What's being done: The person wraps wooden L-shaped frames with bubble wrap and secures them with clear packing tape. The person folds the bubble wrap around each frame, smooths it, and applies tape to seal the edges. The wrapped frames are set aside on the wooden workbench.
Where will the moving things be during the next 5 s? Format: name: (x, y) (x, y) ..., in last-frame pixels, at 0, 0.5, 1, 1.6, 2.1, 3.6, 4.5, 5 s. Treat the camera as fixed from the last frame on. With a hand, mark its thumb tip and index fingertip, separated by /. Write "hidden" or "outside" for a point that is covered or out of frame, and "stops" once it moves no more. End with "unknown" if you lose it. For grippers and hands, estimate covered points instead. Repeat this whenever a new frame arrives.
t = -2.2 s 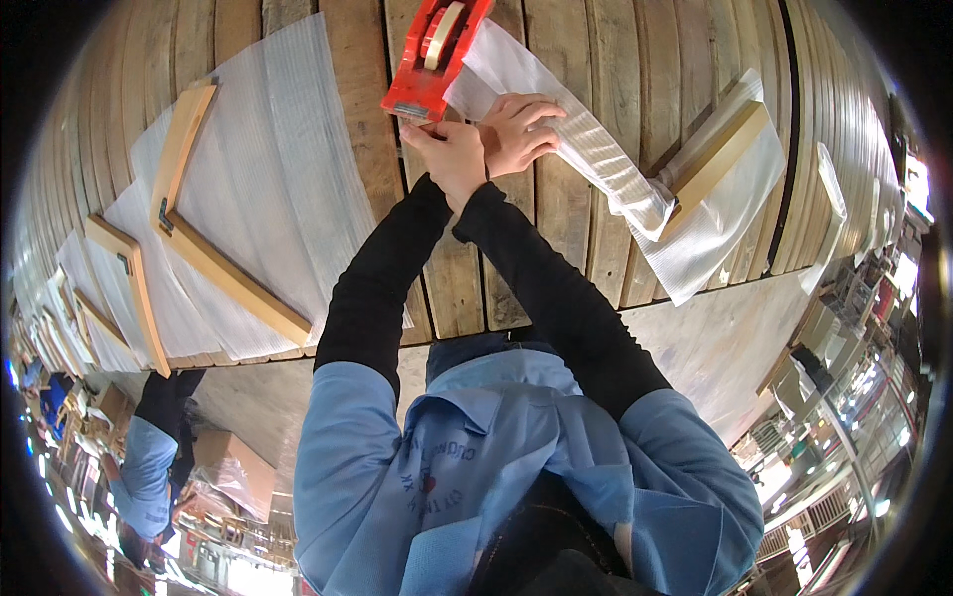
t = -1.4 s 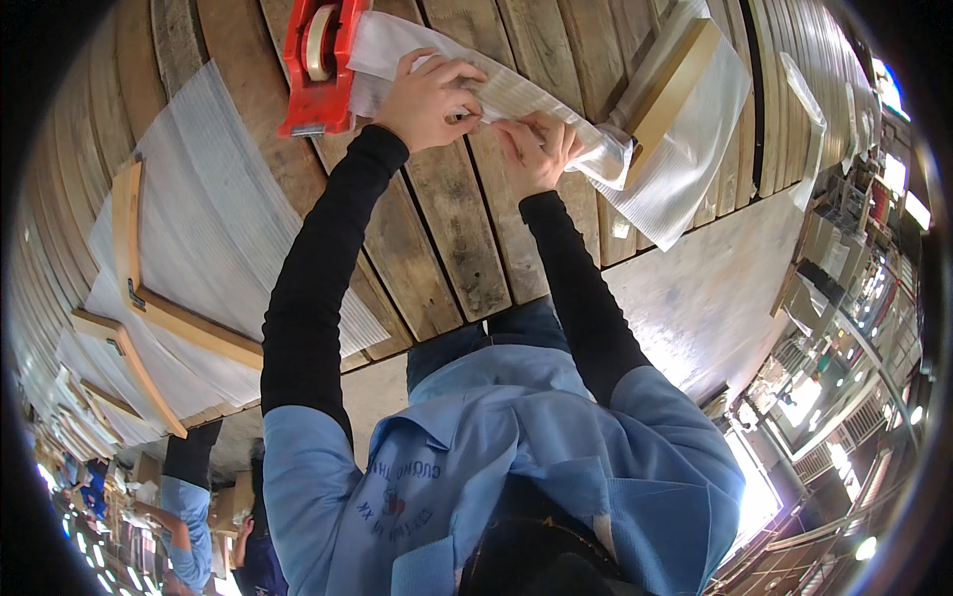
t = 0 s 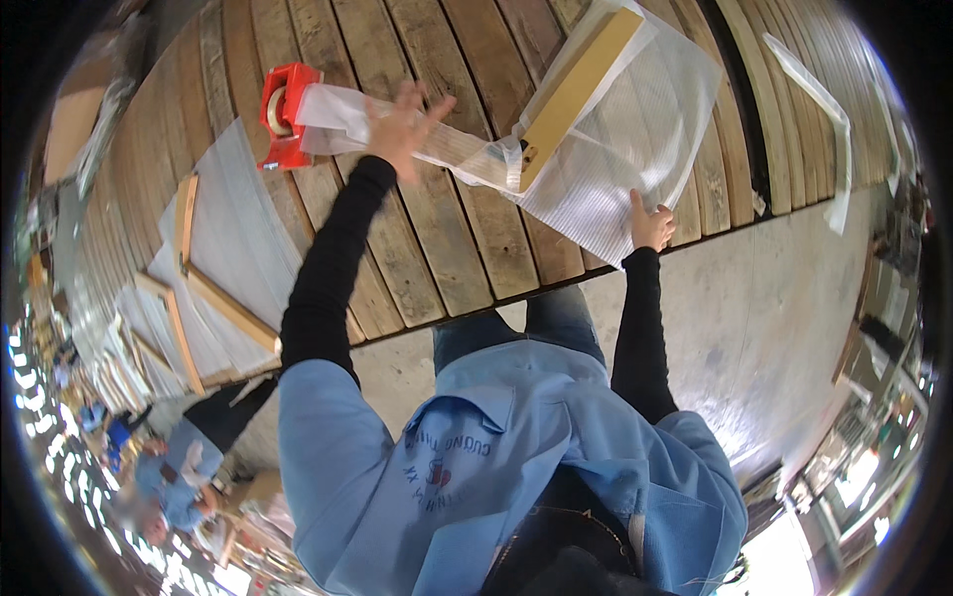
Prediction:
wooden L-shaped frame: (524, 161) (534, 149) (522, 157) (514, 153) (511, 149) (499, 149) (508, 157) (507, 160)
white bubble wrap sheet: (625, 142) (606, 130) stops
white bubble wrap sleeve: (410, 134) (388, 120) (395, 128) (398, 127) (412, 126) (410, 131) (433, 132) (436, 128)
left hand: (413, 170)/(455, 99) (398, 138)/(387, 147) (401, 145)/(398, 143) (385, 140)/(377, 141) (395, 139)/(397, 132) (408, 140)/(405, 135) (421, 141)/(417, 134) (418, 138)/(415, 132)
right hand: (630, 196)/(663, 210) (411, 116)/(414, 110) (410, 131)/(407, 127) (414, 143)/(405, 134) (415, 153)/(409, 144) (419, 138)/(418, 133) (294, 180)/(306, 178) (295, 176)/(305, 177)

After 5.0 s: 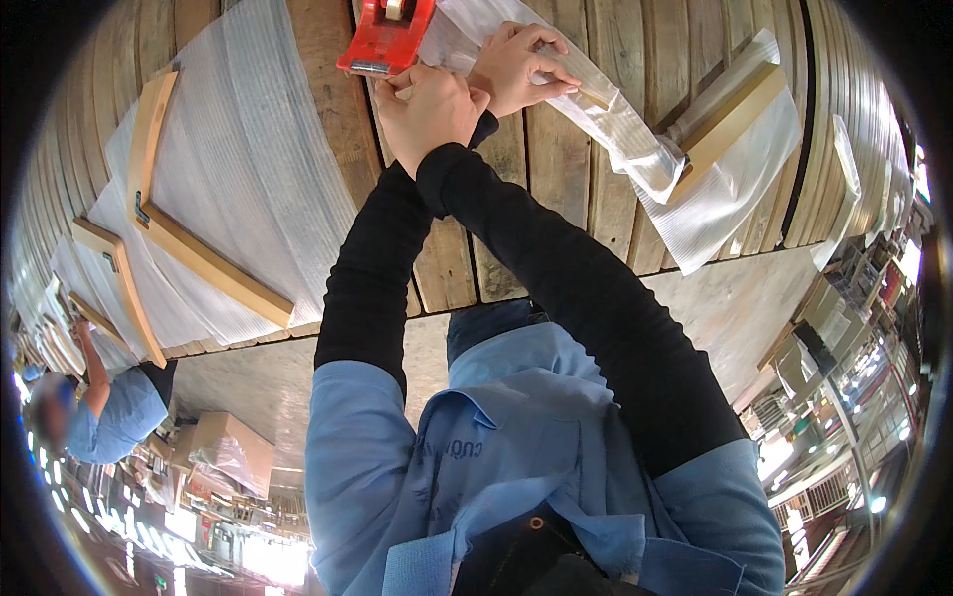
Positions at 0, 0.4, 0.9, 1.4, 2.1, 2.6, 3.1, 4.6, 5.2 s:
wooden L-shaped frame: (679, 171) (678, 162) (684, 166) (685, 167) (685, 163) (683, 166) (685, 166) (682, 156) (583, 71)
white bubble wrap sheet: (733, 164) (733, 164) (733, 164) (733, 164) (733, 164) (733, 164) (733, 164) (704, 150) (777, 112)
white bubble wrap sleeve: (578, 82) (562, 77) (570, 79) (566, 85) (569, 87) (569, 90) (571, 87) (590, 88) (512, 34)
strip of clear tape: (381, 77) (385, 92) (599, 99) (586, 99) (586, 99) (566, 98) hidden hidden hidden
left hand: (566, 90)/(564, 81) (563, 85)/(562, 73) (558, 83)/(558, 70) (549, 81)/(563, 71) (548, 100)/(551, 88) (543, 92)/(557, 89) (541, 90)/(547, 84) (675, 174)/(691, 125) (587, 85)/(571, 58)
right hand: (378, 87)/(389, 91) (418, 105)/(425, 101) (582, 99)/(604, 91) (579, 98)/(601, 104) (576, 97)/(604, 102) (567, 107)/(585, 104) (585, 108)/(595, 93) (699, 199)/(704, 213) (750, 109)/(757, 86)

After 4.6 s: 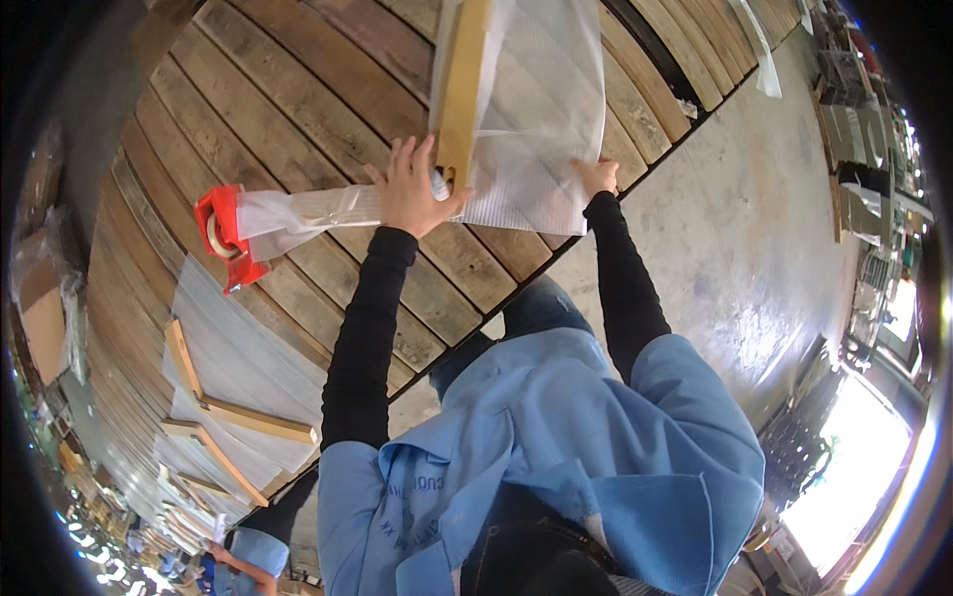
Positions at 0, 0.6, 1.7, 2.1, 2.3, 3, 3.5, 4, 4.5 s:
wooden L-shaped frame: (451, 167) (354, 181) (435, 187) (391, 190) (322, 252) (416, 404) (400, 497) (325, 510) (447, 285)
white bubble wrap sheet: (529, 119) (440, 51) (468, 102) (500, 115) (360, 242) (329, 576) outside outside (359, 216)
white bubble wrap sleeve: (328, 210) (284, 216) (326, 199) (487, 224) (506, 217) (449, 439) (396, 422) (349, 405) (309, 387)
left hand: (463, 184)/(432, 141) (358, 189)/(343, 180) (450, 125)/(433, 144) (303, 82)/(388, 62) (183, 224)/(253, 104) (312, 410)/(310, 310) (291, 552)/(258, 459) (346, 549)/(243, 468) (495, 329)/(443, 267)
right hand: (572, 159)/(599, 162) (427, 86)/(422, 59) (457, 109)/(449, 127) (472, 54)/(414, 43) outside (448, 417)/(443, 381) (520, 457)/(469, 431) (578, 498)/(542, 533) (416, 213)/(332, 245)

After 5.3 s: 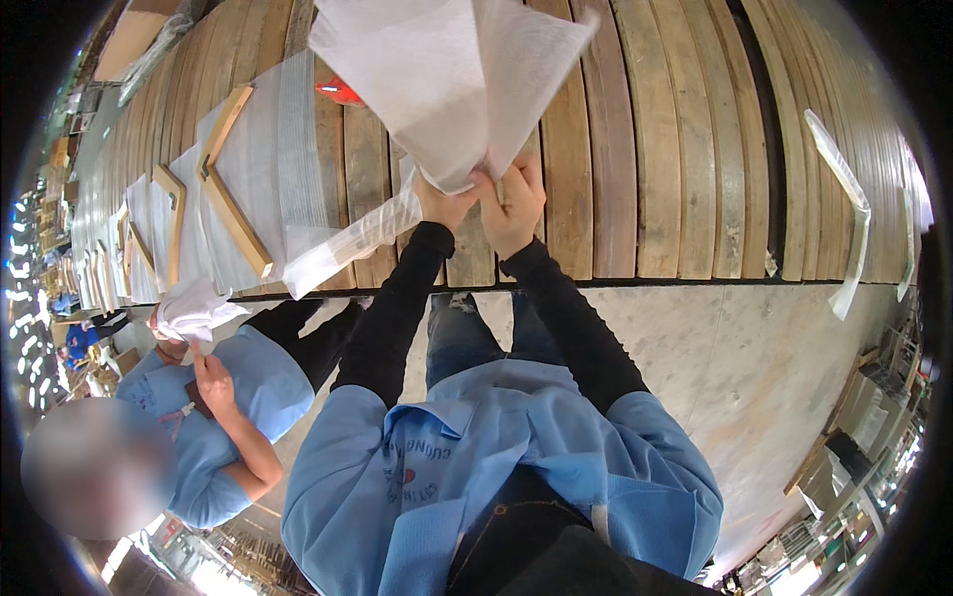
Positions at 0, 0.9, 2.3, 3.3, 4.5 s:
wooden L-shaped frame: (451, 171) (432, 155) (385, 157) (398, 145) (390, 130)
white bubble wrap sheet: (454, 82) (421, 50) (504, 172) (355, 68) (354, 62)
white bubble wrap sleeve: (354, 241) (321, 248) (299, 210) (378, 231) (377, 231)
left hand: (480, 179)/(457, 156) (471, 161)/(442, 109) (479, 203)/(463, 130) (383, 85)/(349, 58) (381, 86)/(350, 61)
right hand: (472, 176)/(480, 160) (478, 224)/(467, 198) (361, 121)/(366, 126) (384, 126)/(386, 130) (378, 153)/(407, 74)

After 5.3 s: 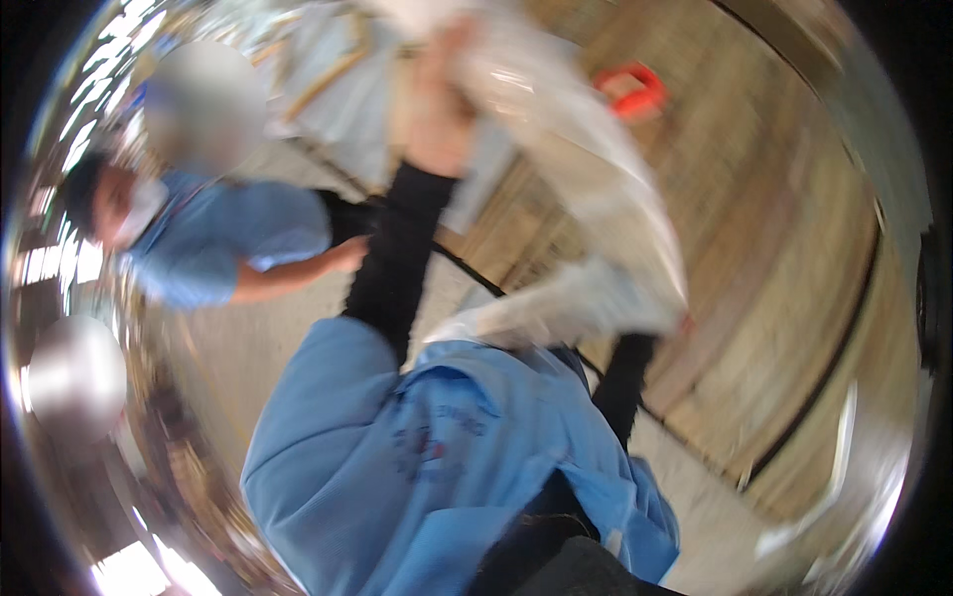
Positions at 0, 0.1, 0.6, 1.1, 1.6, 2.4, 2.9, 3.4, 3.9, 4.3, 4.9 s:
wooden L-shaped frame: (625, 223) (582, 229) (442, 275) (453, 277) (502, 273) (543, 249) (560, 221) (581, 214) (579, 215) (575, 221) (540, 203)
white bubble wrap sheet: (543, 112) (498, 132) (428, 208) (407, 199) (448, 206) (496, 210) (506, 193) (526, 176) (559, 199) (542, 189) (488, 180)
white bubble wrap sleeve: (521, 313) (506, 317) (499, 320) (492, 322) (486, 325) (540, 334) (565, 284) (583, 260) (582, 267) (580, 270) (557, 287)
left hand: (442, 37)/(447, 18) (411, 52)/(425, 43) (375, 110)/(407, 89) (321, 103)/(356, 60) (321, 120)/(352, 75) (419, 183)/(435, 171) (431, 183)/(422, 194) (583, 224)/(591, 201) (575, 188)/(576, 188) (583, 212)/(587, 206) (576, 211)/(598, 220)
right hand: (621, 268)/(620, 239) (613, 253)/(601, 218) (511, 301)/(509, 206) (506, 282)/(515, 256) (557, 261)/(572, 252) (589, 226)/(589, 217) (591, 217)/(584, 210) (605, 200)/(601, 196) (609, 215)/(610, 205) (587, 242)/(587, 224) (573, 102)/(570, 111)

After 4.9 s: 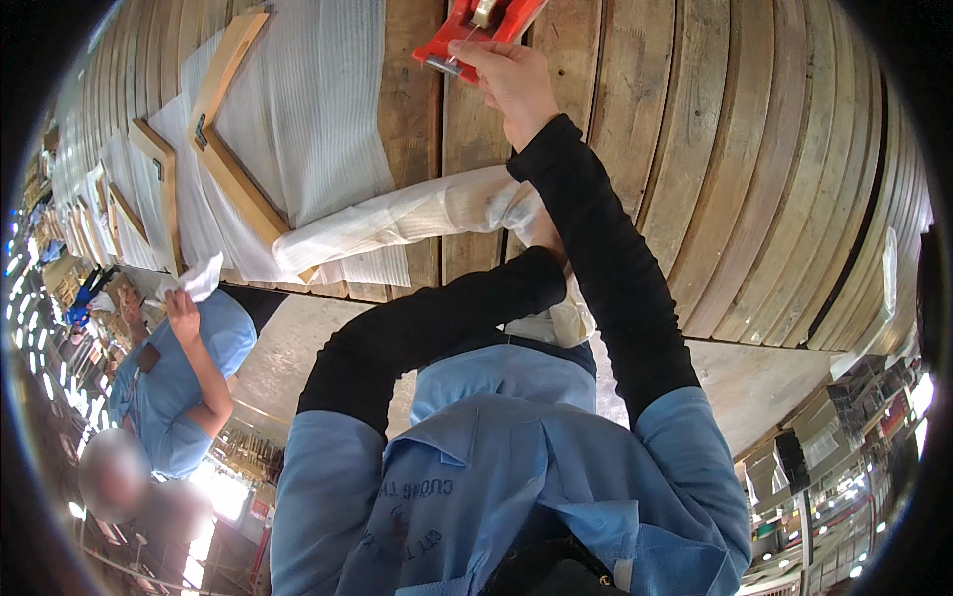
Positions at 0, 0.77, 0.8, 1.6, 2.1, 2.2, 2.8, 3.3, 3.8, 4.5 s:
wooden L-shaped frame: (491, 201) (470, 207) (476, 207) (523, 205) (491, 221) (497, 214) (493, 208) (509, 216) (710, 255) (741, 244)
white bubble wrap sheet: (410, 216) (403, 222) (400, 225) (434, 206) (408, 220) (408, 211) (411, 189) (425, 187) (642, 159) (638, 158)
white bubble wrap sleeve: (566, 316) (561, 324) (561, 324) (570, 284) hidden hidden hidden hidden hidden (713, 344)
strip of clear tape: (459, 51) (426, 128) (444, 140) hidden hidden hidden hidden hidden hidden hidden
left hand: (544, 190)/(579, 183) (582, 241)/(567, 214) (582, 241)/(566, 213) (601, 370)/(614, 337) (635, 469)/(616, 442) (628, 462)/(604, 435) (597, 487)/(585, 451) (581, 505)/(562, 469) (619, 526)/(620, 494) (404, 237)/(421, 248)
right hand: (455, 46)/(458, 55) (446, 130)/(448, 133) (468, 139)/(466, 140) (549, 225)/(572, 234) (497, 202)/(556, 157) (537, 192)/(590, 166) (520, 222)/(580, 187) (562, 231)/(608, 225) (700, 303)/(743, 317) (618, 124)/(692, 111)

